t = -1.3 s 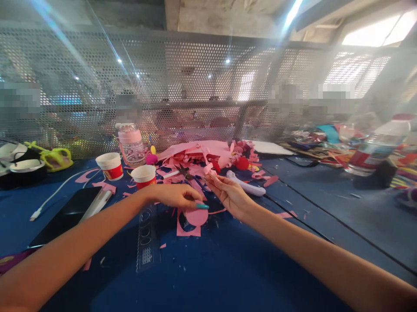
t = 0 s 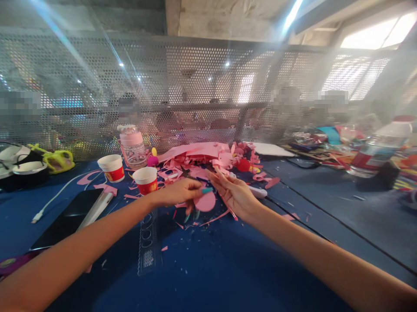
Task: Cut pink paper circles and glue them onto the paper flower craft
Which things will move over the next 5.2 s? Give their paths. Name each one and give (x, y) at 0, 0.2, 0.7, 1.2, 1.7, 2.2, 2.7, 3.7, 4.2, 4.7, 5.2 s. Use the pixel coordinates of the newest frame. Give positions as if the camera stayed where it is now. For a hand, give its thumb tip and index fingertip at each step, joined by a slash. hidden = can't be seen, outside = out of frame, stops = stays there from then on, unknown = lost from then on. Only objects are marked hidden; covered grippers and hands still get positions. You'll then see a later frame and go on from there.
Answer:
pink paper circle: (205, 202) (203, 223) (201, 219) (201, 219) (201, 219) (201, 219) (201, 219) (200, 219) (199, 203) stops
pink paper flower craft: (220, 166) (221, 171) (207, 171) (192, 173) (197, 179) (207, 183) (182, 174) (176, 167) (170, 167) (173, 168) (181, 171)
white hot glue gun: (253, 190) (253, 190) (253, 190) (253, 190) (233, 184) (242, 172) (220, 190) (212, 193) (202, 184) (207, 177) (213, 186)
left hand: (208, 192)/(200, 201) (210, 214)/(204, 212) (205, 190)/(205, 181) (197, 181)/(193, 179) (204, 190)/(200, 186) (205, 200)/(204, 195) (191, 179)/(188, 179) (184, 174)/(180, 176) (179, 173)/(175, 174) (180, 175)/(178, 176) (187, 178)/(184, 179)
right hand: (216, 173)/(215, 171) (214, 177)/(216, 178) (204, 192)/(208, 193) (197, 203)/(203, 189) (242, 195)/(244, 184) (248, 180)/(250, 186) (219, 199)/(221, 198) (206, 210)/(221, 202) (196, 204)/(210, 193) (204, 182)/(215, 186) (215, 188)/(221, 202)

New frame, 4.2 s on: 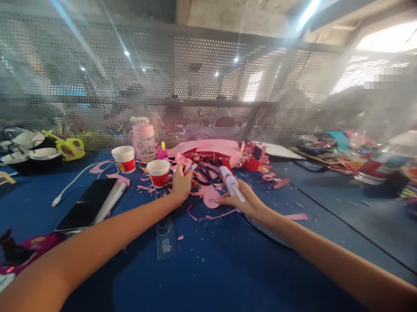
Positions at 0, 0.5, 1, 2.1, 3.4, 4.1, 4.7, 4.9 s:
pink paper flower craft: (185, 162) (188, 164) (196, 167) (208, 171) (208, 170) (208, 171) (212, 174) (213, 175)
white hot glue gun: (230, 181) (232, 174) (239, 184) (239, 187) (243, 186) (251, 178) (255, 174) (259, 180)
left hand: (193, 169)/(190, 169) (195, 171)/(193, 172) (201, 174)/(198, 175) (208, 180)/(208, 177) (210, 179)/(208, 177) (212, 181)/(207, 184) (212, 184)/(208, 186) (211, 185)/(208, 188)
right hand: (212, 200)/(226, 190) (220, 179)/(230, 183) (232, 186)/(236, 199) (233, 191)/(241, 202) (236, 190)/(241, 202) unknown

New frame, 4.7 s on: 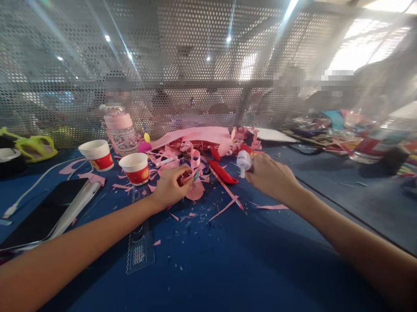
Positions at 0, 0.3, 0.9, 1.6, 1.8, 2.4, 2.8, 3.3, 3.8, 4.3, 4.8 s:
pink paper circle: (194, 191) (194, 191) (194, 191) (197, 194) (204, 192) (212, 189) stops
pink paper flower craft: (194, 165) (195, 165) (197, 166) (200, 162) (206, 163) (227, 161) (219, 169) (221, 167) (219, 169) (219, 172) (224, 171)
white hot glue gun: (244, 161) (249, 167) (246, 172) (259, 180) stops
left hand: (194, 177)/(191, 179) (194, 178)/(190, 181) (195, 179)/(191, 182) (198, 180)/(197, 179) (201, 183)/(200, 175) (195, 173)/(194, 185) (204, 209)/(214, 186) (199, 218)/(216, 203) (200, 223)/(217, 199) stops
right hand: (247, 169)/(254, 167) (255, 175)/(263, 168) (248, 177)/(258, 167) (197, 177)/(200, 170) (202, 173)/(206, 173) (218, 172)/(222, 175) (213, 179)/(215, 179) (215, 175)/(217, 177) (213, 178)/(217, 177) (210, 187)/(207, 183) (212, 183)/(211, 179)

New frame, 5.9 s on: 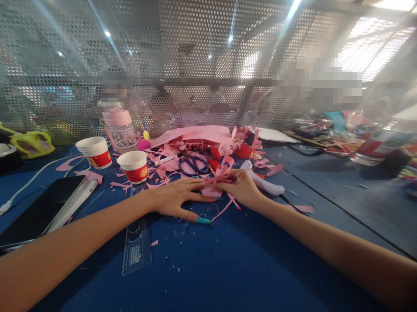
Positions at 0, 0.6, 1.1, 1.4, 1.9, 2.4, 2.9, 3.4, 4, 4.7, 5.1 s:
right hand: (211, 184)/(208, 181) (213, 184)/(212, 182) (214, 185)/(212, 182) (213, 183)/(211, 181) (213, 183)/(210, 181) (215, 181)/(214, 182) (214, 181)/(219, 185) (213, 181)/(228, 185) (212, 183)/(222, 187) (212, 183)/(215, 186) (212, 182)/(217, 186)

